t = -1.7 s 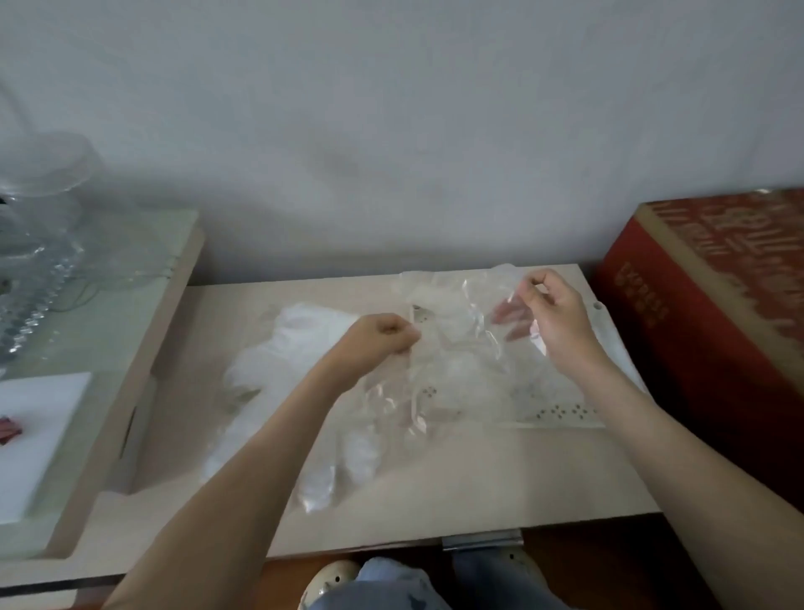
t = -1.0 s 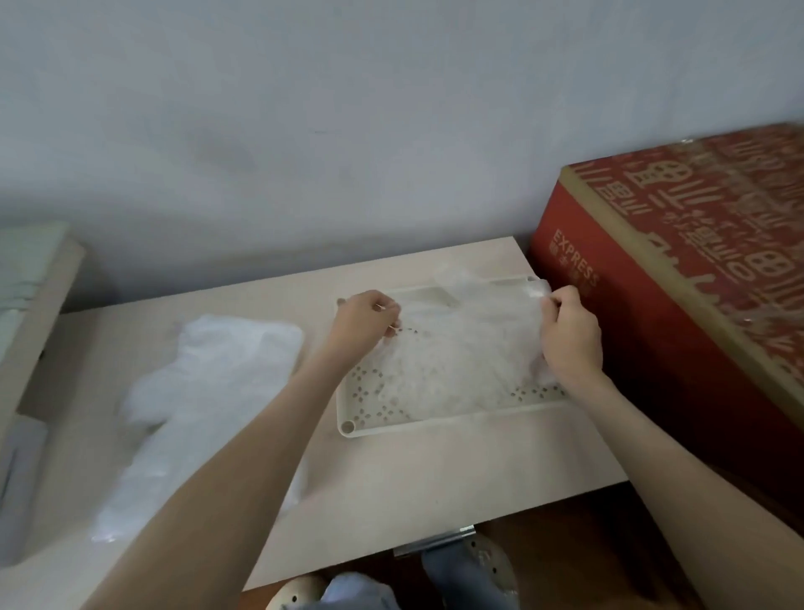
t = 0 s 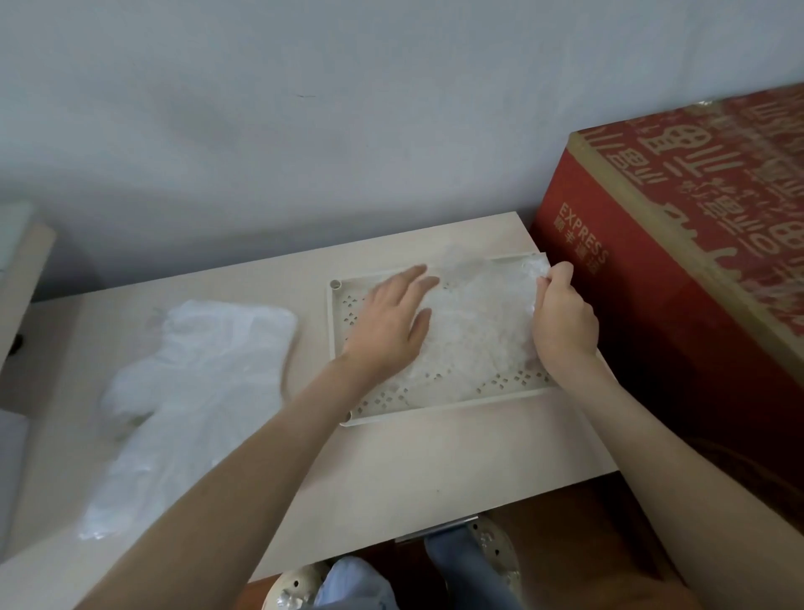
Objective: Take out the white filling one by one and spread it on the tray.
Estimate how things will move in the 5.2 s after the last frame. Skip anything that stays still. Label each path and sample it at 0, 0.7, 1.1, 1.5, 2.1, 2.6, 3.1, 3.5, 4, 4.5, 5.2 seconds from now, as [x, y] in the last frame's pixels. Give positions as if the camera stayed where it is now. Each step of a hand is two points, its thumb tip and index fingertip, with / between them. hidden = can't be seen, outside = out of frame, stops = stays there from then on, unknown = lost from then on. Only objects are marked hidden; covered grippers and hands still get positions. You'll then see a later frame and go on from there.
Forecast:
clear disposable plastic glove: hidden hidden hidden hidden [232, 411] [230, 403] [213, 367] [286, 371] [217, 394] [206, 402] [341, 305]
left hand: [427, 307]/[430, 281] [446, 355]/[446, 301] [445, 357]/[443, 304] [446, 351]/[444, 299] [206, 394]/[186, 373] [199, 389]/[194, 385] [169, 308]/[155, 278] [239, 317]/[239, 319] [187, 336]/[184, 348] [123, 391]/[121, 404] [258, 315]/[250, 322]
right hand: [543, 279]/[557, 283] [483, 308]/[492, 275] [475, 319]/[484, 282] [487, 289]/[509, 279] [236, 336]/[248, 311] [233, 300]/[246, 299] [229, 285]/[228, 289] [246, 296]/[268, 277] [255, 300]/[256, 308] [250, 278]/[258, 298] [393, 223]/[382, 237]

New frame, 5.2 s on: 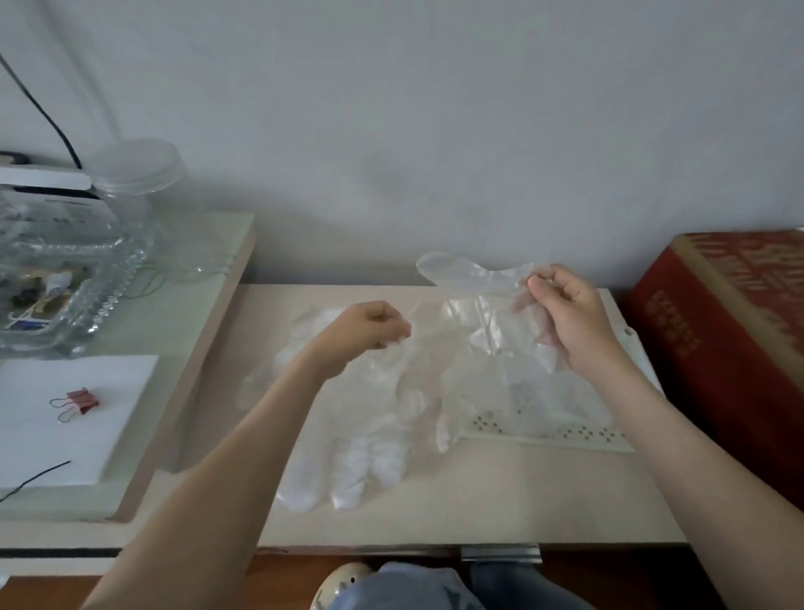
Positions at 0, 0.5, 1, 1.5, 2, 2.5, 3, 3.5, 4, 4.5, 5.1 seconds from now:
clear disposable plastic glove: [477, 333] [555, 372] [556, 376] [564, 375] [563, 373] [559, 375] stops
left hand: [407, 327]/[401, 332] [493, 323]/[491, 326] [512, 327]/[502, 306] [528, 362]/[546, 341] [549, 384]/[539, 345] [530, 426]/[540, 365] [540, 417]/[540, 360] [557, 381]/[541, 340] [540, 385]/[528, 341] [393, 364]/[387, 350] [314, 398]/[324, 391]
right hand: [533, 279]/[525, 288] [632, 341]/[624, 348] [636, 353]/[635, 358] [651, 362]/[648, 366] [638, 362]/[637, 369] [637, 366]/[641, 364] [548, 376]/[556, 343] [548, 376]/[548, 342] [563, 366]/[568, 340] [450, 354]/[443, 338] [390, 362]/[393, 344]

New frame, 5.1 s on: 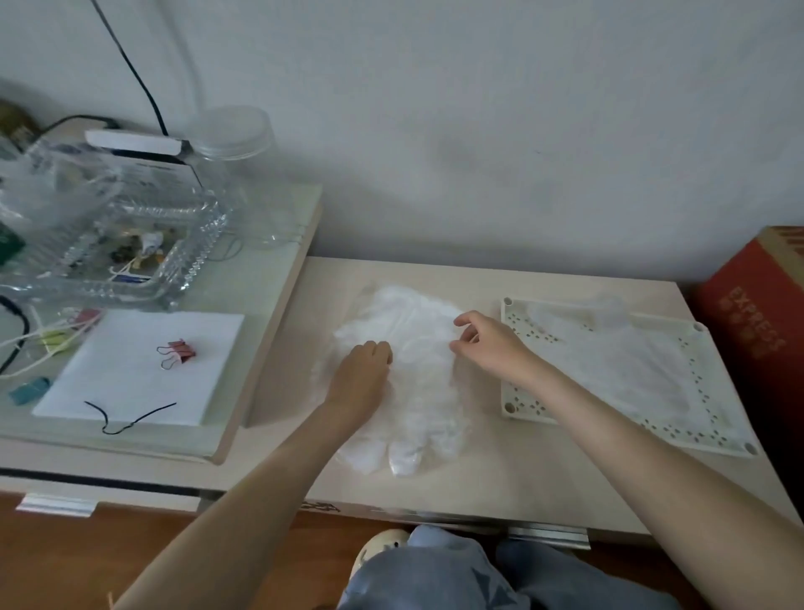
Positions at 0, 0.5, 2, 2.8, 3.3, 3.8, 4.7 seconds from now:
clear disposable plastic glove: [402, 377] [435, 378] [621, 357] [619, 363] [624, 360] [621, 364] [628, 364]
left hand: [373, 369]/[383, 364] [450, 333]/[459, 325] [567, 310]/[560, 316] [547, 326]/[550, 329] [608, 353]/[598, 329] [604, 377]/[597, 334] [624, 350]/[610, 317]
right hand: [452, 340]/[453, 323] [481, 287]/[478, 293] [686, 345]/[677, 349] [666, 349]/[662, 335] [647, 341]/[636, 340] [673, 347]/[670, 368] [631, 354]/[647, 332]

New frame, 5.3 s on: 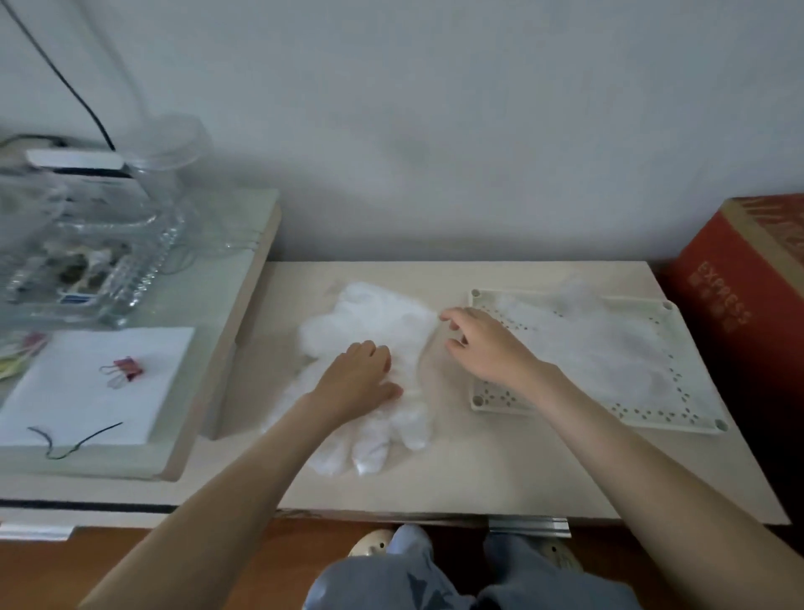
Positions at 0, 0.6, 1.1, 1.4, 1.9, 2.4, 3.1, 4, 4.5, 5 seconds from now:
clear disposable plastic glove: [364, 375] [364, 370] [450, 349] [528, 336] [588, 354] [583, 347] [585, 348] [600, 333] [576, 350] [592, 343]
left hand: [401, 384]/[385, 367] [371, 320]/[375, 324] [485, 344]/[493, 350] [496, 295]/[493, 271] [543, 314]/[543, 318] [541, 299]/[541, 303] [516, 309]/[521, 299] [536, 346]/[529, 351] [506, 298]/[486, 280] [582, 392]/[583, 351]
right hand: [449, 335]/[438, 311] [412, 304]/[416, 355] [467, 299]/[455, 293] [553, 298]/[543, 273] [646, 309]/[626, 298] [635, 335]/[635, 315] [645, 319]/[643, 313] [652, 307]/[659, 305] [630, 330]/[626, 326] [640, 321]/[633, 322]

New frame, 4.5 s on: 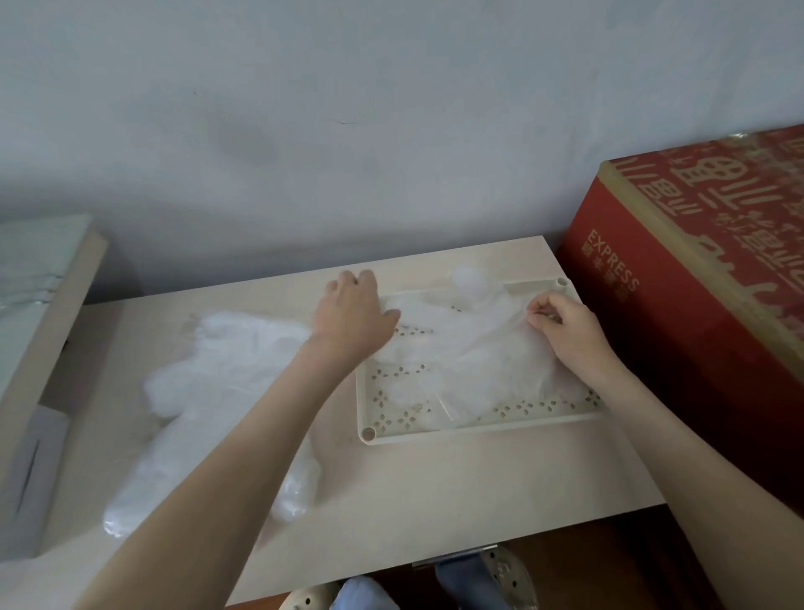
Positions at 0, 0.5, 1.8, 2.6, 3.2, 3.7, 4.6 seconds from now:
clear disposable plastic glove: [475, 350] [489, 341] [481, 346] [468, 354] stops
clear disposable plastic glove: hidden hidden hidden hidden [225, 423] [225, 423] [241, 431]
left hand: [391, 306]/[370, 287] [483, 399]/[483, 349] [464, 348]/[434, 322] [461, 354]/[434, 308] [347, 351]/[329, 325] [241, 440]/[227, 423] [222, 411]/[219, 421]
right hand: [530, 316]/[526, 313] [537, 305]/[532, 307] [536, 308]/[521, 305] [471, 343]/[466, 307] [418, 321]/[413, 285] [272, 392]/[276, 372] [282, 370]/[280, 381]

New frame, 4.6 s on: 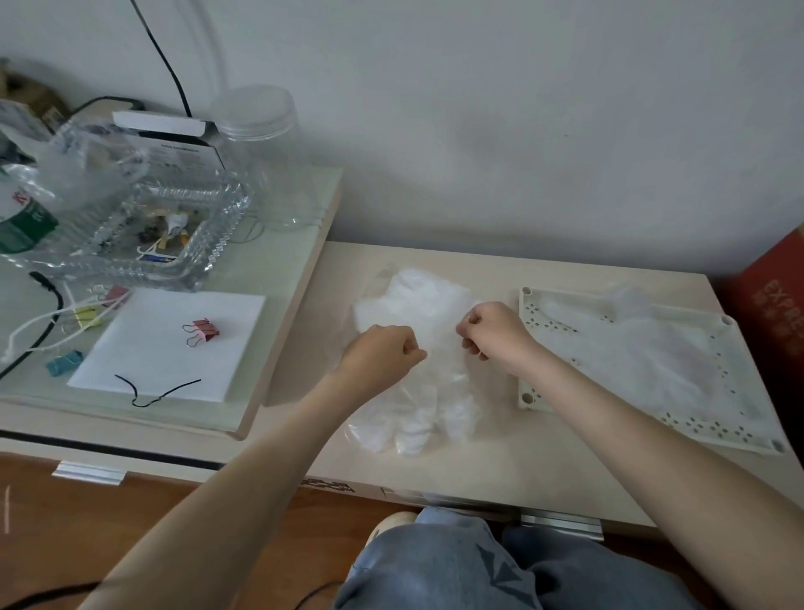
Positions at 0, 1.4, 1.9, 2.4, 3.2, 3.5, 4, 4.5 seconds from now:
clear disposable plastic glove: [421, 365] [570, 345] [624, 359] [626, 358] [658, 359] [673, 352] [646, 363] [641, 361]
left hand: [419, 343]/[408, 351] [545, 308]/[543, 323] [590, 335]/[613, 338] [601, 314]/[584, 278] [650, 340]/[631, 329] [648, 378]/[661, 331] [567, 335]/[600, 318] [594, 374]/[594, 344]
right hand: [463, 326]/[462, 335] [637, 328]/[626, 315] [684, 339]/[679, 342] [700, 359]/[696, 367] [713, 358]/[707, 356] [714, 351]/[712, 351] [707, 376]/[698, 378] [703, 377]/[706, 363]

